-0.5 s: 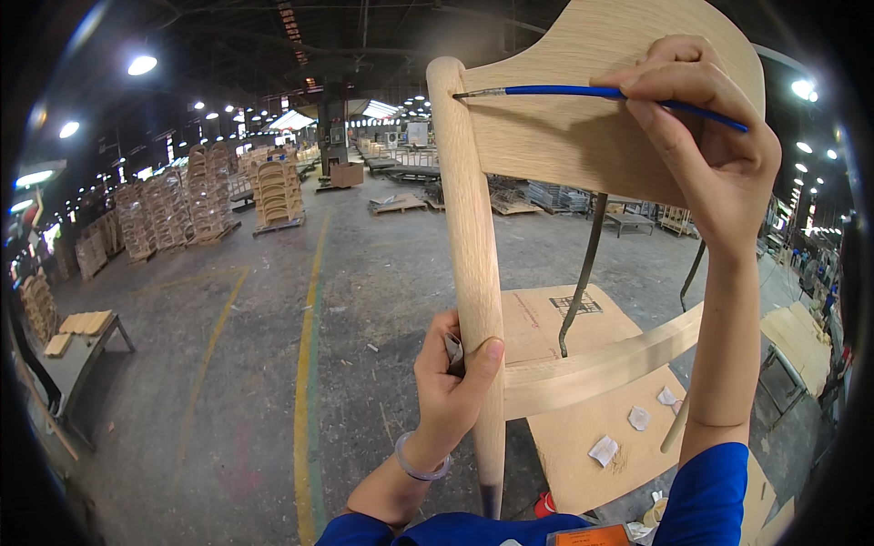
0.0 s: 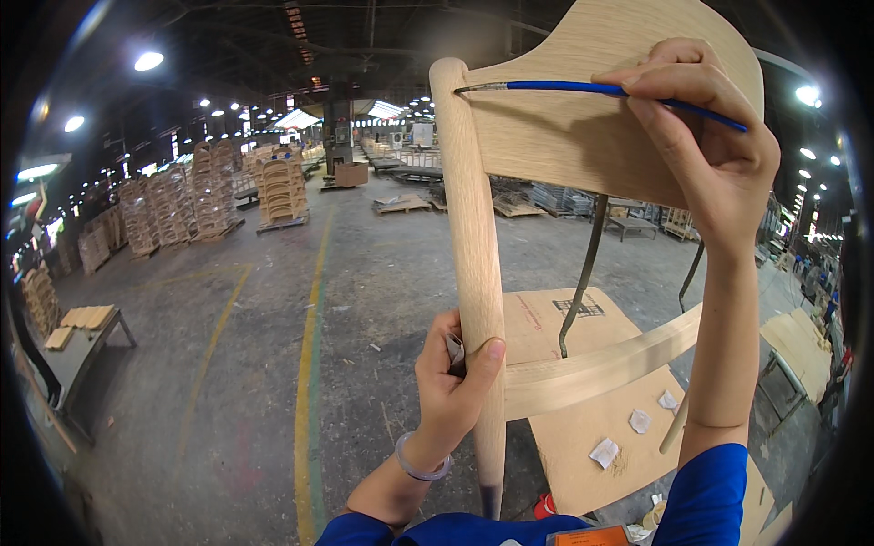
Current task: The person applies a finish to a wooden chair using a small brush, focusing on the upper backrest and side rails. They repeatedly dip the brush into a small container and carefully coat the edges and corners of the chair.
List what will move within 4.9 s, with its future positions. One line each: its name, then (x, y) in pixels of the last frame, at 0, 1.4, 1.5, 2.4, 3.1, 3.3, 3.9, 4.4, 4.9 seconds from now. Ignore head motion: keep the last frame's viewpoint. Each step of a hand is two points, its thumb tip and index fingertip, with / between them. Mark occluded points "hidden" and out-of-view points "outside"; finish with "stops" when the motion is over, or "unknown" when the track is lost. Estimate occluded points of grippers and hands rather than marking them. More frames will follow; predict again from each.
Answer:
light wooden chair frame: (589, 171) (587, 170) (586, 170) (574, 168) (562, 167) (559, 166) (552, 162) (544, 161) (536, 159)
thin blue paintbrush: (601, 89) (612, 89) (610, 87) (597, 87) (582, 89) (578, 88) (571, 83) (564, 75) (560, 70)
small gray sandpaper piece: (455, 354) (456, 359) (454, 360) (445, 359) (438, 358) (437, 357) (431, 357) (422, 363) (412, 368)
left hand: (497, 342)/(481, 318) (498, 346)/(481, 323) (497, 347)/(480, 321) (487, 344)/(471, 323) (475, 340)/(462, 323) (473, 339)/(461, 324) (473, 341)/(455, 320) (465, 347)/(445, 324) (454, 349)/(435, 329)
right hand: (641, 107)/(631, 92) (648, 105)/(639, 92) (646, 105)/(637, 92) (632, 100)/(625, 92) (618, 100)/(608, 91) (616, 101)/(605, 90) (606, 95)/(599, 83) (600, 86)/(592, 76) (596, 78)/(585, 65)

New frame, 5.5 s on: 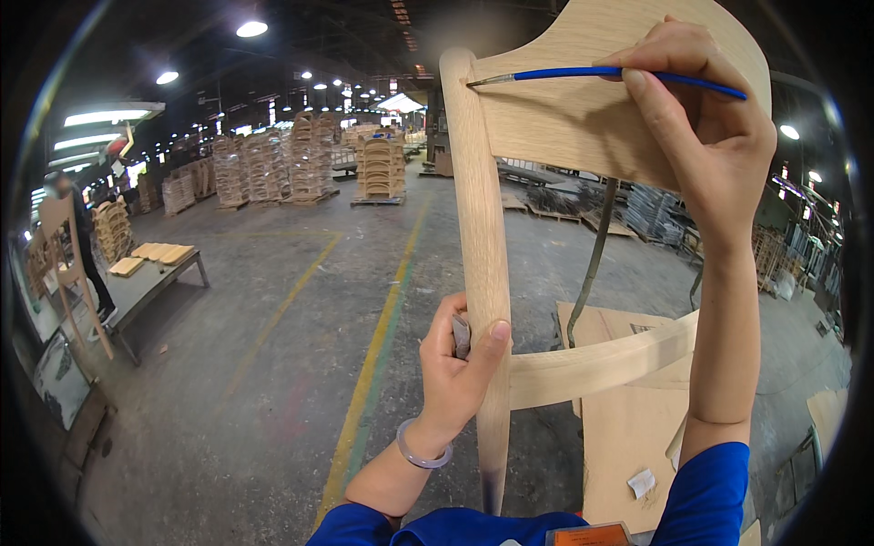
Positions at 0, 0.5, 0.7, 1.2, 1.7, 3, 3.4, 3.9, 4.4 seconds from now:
light wooden chair frame: (598, 158) (585, 154) (561, 145) (525, 125) (534, 128) (468, 139) (446, 122) (445, 124) (436, 127)
thin blue paintbrush: (606, 71) (627, 50) (633, 55) (727, 190) (750, 293) (424, 23) (401, 18) (397, 29) (391, 35)
small gray sandpaper piece: (460, 334) (450, 325) (393, 224) (289, 85) (281, 116) (303, 270) (292, 254) stops
left hand: (503, 323)/(490, 302) (492, 311)/(481, 296) (418, 202)/(434, 211) (313, 62)/(331, 81) (311, 103)/(326, 119) (320, 245)/(364, 234) (310, 227)/(350, 226) (312, 223)/(355, 217) (314, 225)/(350, 223)
right hand: (639, 79)/(626, 63) (665, 72)/(655, 51) (689, 80)/(680, 55) (768, 231)/(767, 208) (772, 323)/(771, 311) (426, 26)/(437, 16) (407, 20)/(418, 11) (400, 30)/(411, 22) (403, 32)/(404, 28)

